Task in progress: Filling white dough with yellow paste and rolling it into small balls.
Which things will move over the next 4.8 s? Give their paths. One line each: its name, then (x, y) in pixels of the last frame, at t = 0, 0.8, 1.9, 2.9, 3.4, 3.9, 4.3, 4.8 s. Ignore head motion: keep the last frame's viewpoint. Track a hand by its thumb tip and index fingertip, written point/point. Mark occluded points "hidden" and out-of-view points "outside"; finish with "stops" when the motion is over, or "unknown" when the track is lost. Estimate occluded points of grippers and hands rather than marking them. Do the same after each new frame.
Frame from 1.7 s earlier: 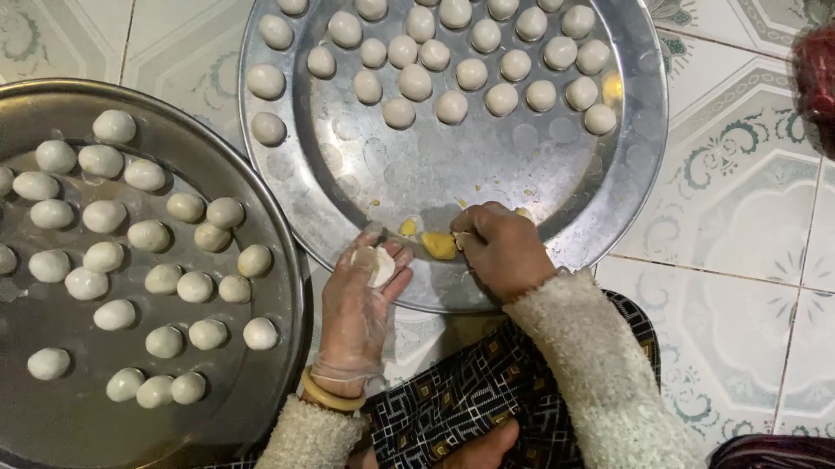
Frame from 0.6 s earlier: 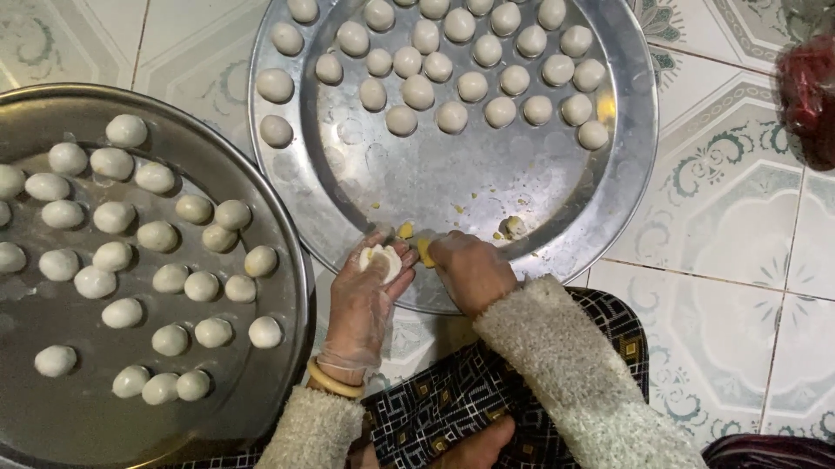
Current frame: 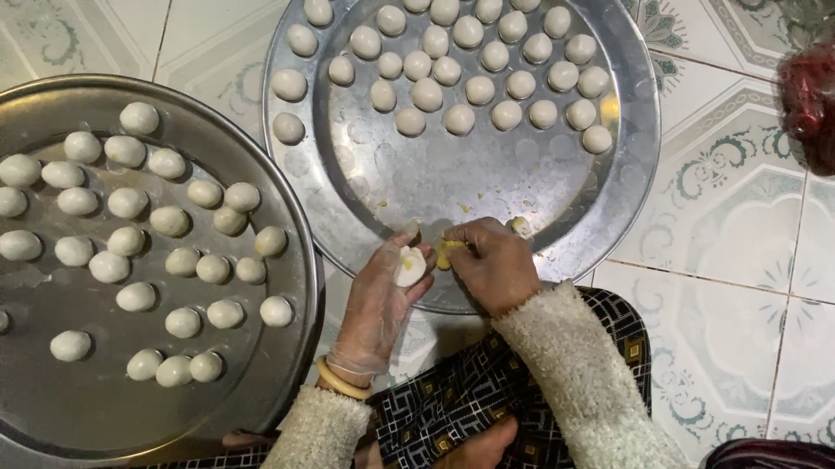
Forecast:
white dough ball: (408, 267) (411, 258) (402, 272) (403, 274) (392, 272) (399, 274) stops
lump of yellow paste: (446, 254) hidden (463, 242) stops
left hand: (391, 242)/(410, 232) (403, 250)/(405, 223) (386, 254)/(406, 237) (389, 264)/(405, 235) (378, 260)/(401, 233) (393, 268)/(403, 250) (386, 268)/(399, 248) (393, 270)/(399, 249)
right hand: (450, 250)/(449, 238) (404, 273)/(434, 229) (418, 290)/(419, 262) (411, 286)/(411, 272) (407, 293)/(399, 265) (403, 292)/(404, 283) (400, 305)/(394, 274) (403, 297)/(400, 285)

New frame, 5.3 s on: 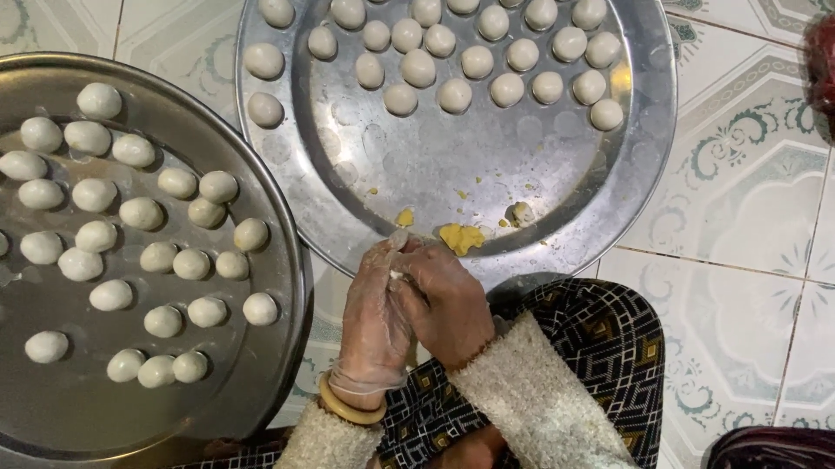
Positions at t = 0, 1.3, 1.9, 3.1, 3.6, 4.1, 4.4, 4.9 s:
left hand: (387, 260)/(403, 239) (386, 257)/(405, 238) (384, 258)/(408, 241) (382, 257)/(408, 242) (378, 254)/(398, 241) (378, 256)/(397, 241) (403, 282)/(398, 235) (366, 249)/(396, 229)
right hand: (399, 291)/(392, 266) (389, 286)/(389, 261) (389, 289)/(389, 265) (388, 289)/(387, 263) (385, 290)/(383, 262) (386, 289)/(387, 263) (385, 286)/(387, 262) (400, 266)/(401, 250)

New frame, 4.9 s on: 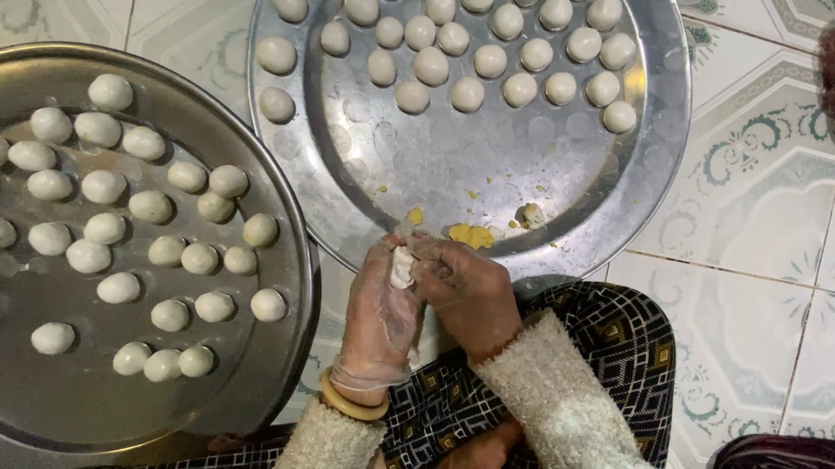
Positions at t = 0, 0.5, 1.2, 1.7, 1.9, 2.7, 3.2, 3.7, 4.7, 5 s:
left hand: (378, 246)/(407, 227) (392, 247)/(405, 223) (396, 247)/(415, 219) (396, 250)/(413, 221) (399, 248)/(414, 219) (395, 251)/(414, 230) stops
right hand: (412, 264)/(413, 248) (407, 273)/(414, 255) (411, 267)/(414, 258) (406, 266)/(412, 251) (404, 269)/(411, 258) (405, 275)/(408, 252) stops

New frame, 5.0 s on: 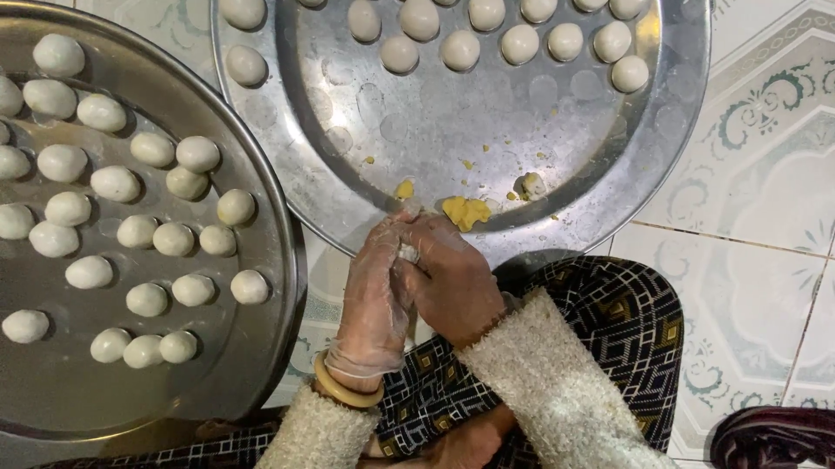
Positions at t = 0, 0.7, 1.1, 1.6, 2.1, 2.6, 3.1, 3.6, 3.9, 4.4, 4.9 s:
left hand: (384, 234)/(403, 215) (382, 233)/(402, 212) (383, 231)/(403, 210) (384, 234)/(404, 215) (420, 267)/(417, 219) (416, 268)/(416, 219) (390, 238)/(414, 216) (390, 232)/(417, 213) (393, 232)/(418, 212) (384, 229)/(411, 212) (362, 228)/(401, 204)
right hand: (396, 262)/(395, 232) (400, 263)/(393, 233) (398, 262)/(395, 233) (399, 264)/(395, 234) (401, 263)/(395, 229) (400, 264)/(397, 230) (400, 264)/(396, 226) (398, 265)/(397, 232) (398, 265)/(397, 230) (391, 262)/(391, 226) (409, 262)/(412, 243)

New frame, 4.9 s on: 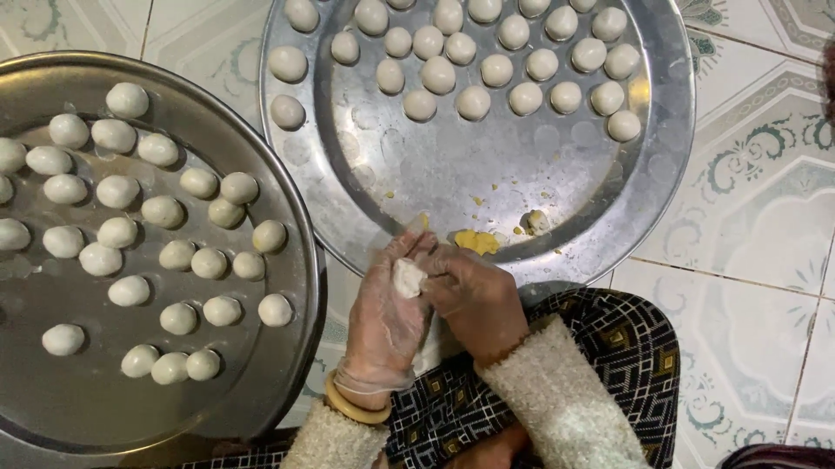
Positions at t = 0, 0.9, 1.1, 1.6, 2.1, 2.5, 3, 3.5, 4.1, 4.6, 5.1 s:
white dough ball: (408, 278) (404, 276) (402, 275) (474, 280) (449, 337) hidden hidden hidden hidden hidden (211, 156)
left hand: (378, 252)/(414, 231) (381, 254)/(406, 247) (379, 251)/(420, 247) (360, 260)/(399, 220) (436, 285)/(384, 218) (450, 268)/(438, 268) (469, 351)/(453, 276) (412, 284)/(375, 211) (471, 274)/(486, 263) (458, 290)/(416, 228) (226, 157)/(210, 135)
right hand: (421, 285)/(424, 267) (418, 307)/(427, 307) (409, 298)/(409, 293) (486, 233)/(462, 277) (441, 279)/(386, 258) (468, 303)/(409, 299) (423, 316)/(394, 304) (470, 315)/(428, 252) (445, 288)/(444, 221) (448, 318)/(436, 287) (517, 261)/(474, 230)

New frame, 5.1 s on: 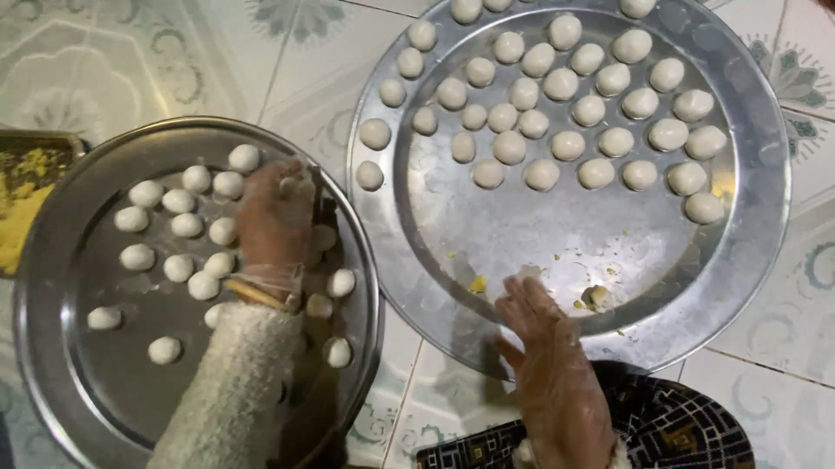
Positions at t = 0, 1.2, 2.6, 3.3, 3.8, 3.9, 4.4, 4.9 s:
white dough ball: (369, 175) (413, 317) (461, 320) (469, 310) (463, 311) stops
small piece of yellow paste: hidden hidden (493, 309) (486, 313) (481, 315) (479, 315) stops
left hand: (305, 187)/(294, 167) (421, 321)/(424, 290) (469, 317)/(473, 288) (471, 313)/(475, 279) (474, 314)/(474, 281) (472, 311)/(475, 282) (464, 307)/(472, 280) (469, 303)/(472, 280)
right hand: (566, 317)/(526, 276) (506, 305)/(500, 304) (486, 336)/(482, 301) (478, 320)/(480, 313) (474, 322)/(474, 299) (472, 322)/(473, 301) (473, 318)/(474, 297) (466, 317)/(469, 300)

